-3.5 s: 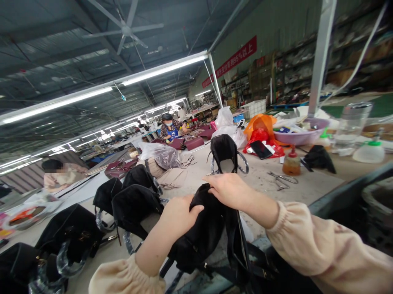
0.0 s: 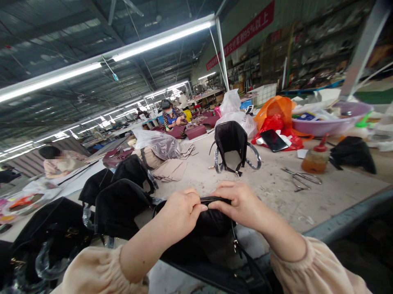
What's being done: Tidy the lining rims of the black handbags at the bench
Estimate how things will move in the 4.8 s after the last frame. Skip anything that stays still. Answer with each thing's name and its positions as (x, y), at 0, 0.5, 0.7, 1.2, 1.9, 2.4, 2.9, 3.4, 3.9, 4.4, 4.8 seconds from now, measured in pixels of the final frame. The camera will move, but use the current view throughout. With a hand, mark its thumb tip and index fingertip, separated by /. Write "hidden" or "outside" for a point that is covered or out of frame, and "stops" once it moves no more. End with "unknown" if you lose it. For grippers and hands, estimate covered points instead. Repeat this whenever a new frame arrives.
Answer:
black handbag: (208, 242) (204, 239) (203, 239) (203, 239) (203, 240) (199, 240) (198, 237) (196, 240) (199, 241) (204, 239) (200, 240)
left hand: (205, 206)/(200, 214) (196, 206)/(189, 214) (194, 202)/(190, 209) (194, 200)/(189, 209) (192, 200)/(186, 209) (183, 205)/(178, 212) (181, 200)/(176, 210) (181, 202)/(175, 212) (178, 208)/(174, 213) (184, 200)/(180, 206) (183, 199)/(180, 204)
right hand: (212, 205)/(210, 203) (211, 199)/(215, 204) (211, 198)/(215, 204) (210, 198)/(215, 205) (201, 199)/(201, 200) (202, 197)/(206, 204) (203, 197)/(207, 203) (193, 200)/(199, 205) (201, 199)/(207, 205) (207, 197)/(213, 204) (206, 198)/(213, 207)

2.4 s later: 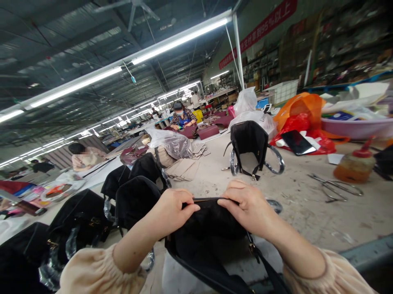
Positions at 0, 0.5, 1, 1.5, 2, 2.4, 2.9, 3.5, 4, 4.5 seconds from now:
left hand: (199, 207)/(194, 213) (197, 201)/(192, 211) (198, 203)/(192, 212) (195, 209)/(190, 214) (201, 202)/(197, 208) (199, 200)/(196, 205) (199, 199)/(196, 206) stops
right hand: (220, 199)/(224, 207) (221, 200)/(226, 207) (210, 202)/(216, 208) (219, 202)/(225, 208) (225, 200)/(232, 209) (225, 201)/(232, 211) (225, 202)/(232, 210) (210, 202)/(216, 211) (210, 207)/(201, 202) (213, 204)/(209, 202)

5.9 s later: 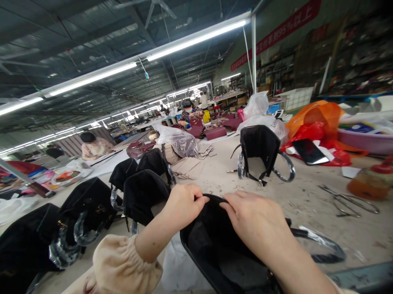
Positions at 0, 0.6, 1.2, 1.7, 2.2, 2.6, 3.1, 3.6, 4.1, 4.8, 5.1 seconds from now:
black handbag: (230, 247) (231, 249) (235, 272) (227, 291) (239, 260) (237, 255) (237, 251) (233, 248) stops
left hand: (207, 197)/(202, 205) (205, 199)/(203, 199) (201, 234)/(177, 211) (184, 240)/(188, 198) (224, 211)/(217, 204) (219, 208)/(217, 215) (224, 202)/(221, 212) (219, 199)/(212, 209) stops
right hand: (225, 203)/(230, 208) (218, 201)/(220, 209) (214, 201)/(219, 206) (230, 214)/(234, 221) (240, 208)/(251, 223) (239, 208)/(256, 222) (238, 205)/(241, 213) (234, 205)/(233, 211) (229, 201)/(240, 215) (234, 188)/(237, 204) (229, 196)/(230, 206)

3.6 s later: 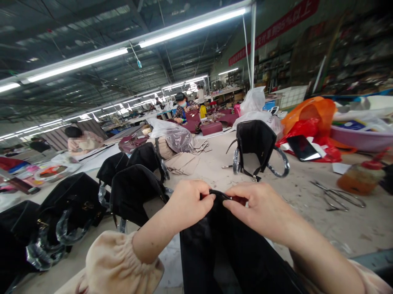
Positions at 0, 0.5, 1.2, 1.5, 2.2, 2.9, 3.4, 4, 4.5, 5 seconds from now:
black handbag: (226, 247) (225, 245) (225, 247) (225, 246) (232, 256) (245, 252) (242, 249) (239, 245) (237, 244) (237, 241)
left hand: (212, 196)/(205, 206) (210, 194)/(205, 204) (212, 194)/(205, 204) (212, 193)/(205, 203) (214, 195)/(223, 197) (220, 193)/(221, 193) (216, 189)/(218, 194) (220, 196)/(218, 201) (223, 200)/(219, 196) (221, 197)/(220, 202)
right hand: (229, 201)/(227, 208) (223, 198)/(234, 212) (229, 184)/(232, 201) (224, 193)/(224, 202) (251, 233)/(254, 236) (252, 216)/(265, 225) (250, 220)/(259, 223) (251, 213)/(254, 220) (246, 210)/(247, 219) (242, 205)/(240, 213)

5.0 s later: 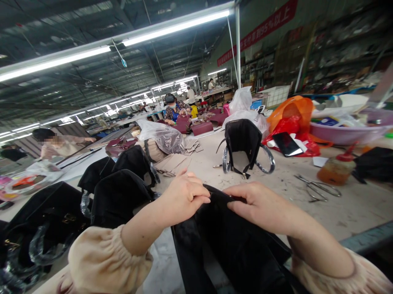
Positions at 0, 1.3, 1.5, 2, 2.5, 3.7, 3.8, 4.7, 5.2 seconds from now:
black handbag: (225, 243) (232, 246) (233, 246) (227, 243) (225, 240) (224, 239) (224, 239) (221, 243) (222, 242)
left hand: (209, 199)/(209, 204) (205, 223)/(209, 232) (207, 207)/(207, 214) (203, 194)/(199, 201) (206, 186)/(201, 191) (206, 184)/(199, 189) (207, 184)/(200, 188) (202, 188)/(198, 193) (204, 185)/(199, 189)
right hand: (229, 206)/(228, 214) (212, 184)/(212, 189) (211, 184)/(213, 190) (223, 206)/(231, 213) (224, 204)/(230, 214) (217, 194)/(231, 210) (213, 196)/(231, 208) (210, 194)/(223, 205) (210, 194)/(225, 205)

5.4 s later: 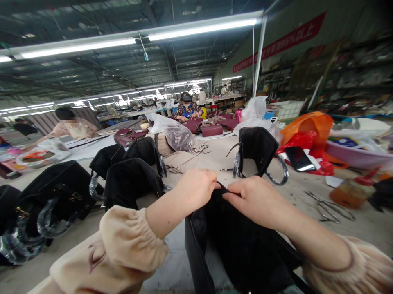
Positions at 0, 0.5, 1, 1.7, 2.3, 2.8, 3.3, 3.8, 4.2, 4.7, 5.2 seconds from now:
black handbag: (235, 243) (231, 245) (223, 259) outside outside (237, 289) (239, 286) (241, 288) (243, 293) (237, 283) (241, 287)
left hand: (219, 184)/(213, 187) (215, 182)/(209, 187) (200, 204)/(196, 173) (190, 254)/(198, 207) (223, 214)/(216, 217) (224, 207)/(217, 209) (221, 205)/(215, 207) (221, 207)/(216, 211) (224, 206)/(218, 210) (220, 223)/(215, 207) (217, 213)/(215, 214)
right hand: (225, 193)/(239, 205) (218, 191)/(230, 203) (216, 197)/(224, 209) (238, 228)/(250, 249) (240, 227)/(258, 256) (239, 225)/(260, 254) (231, 216)/(250, 236) (234, 208)/(248, 225) (236, 226)/(258, 240) (236, 213)/(247, 228) (233, 213)/(246, 226)

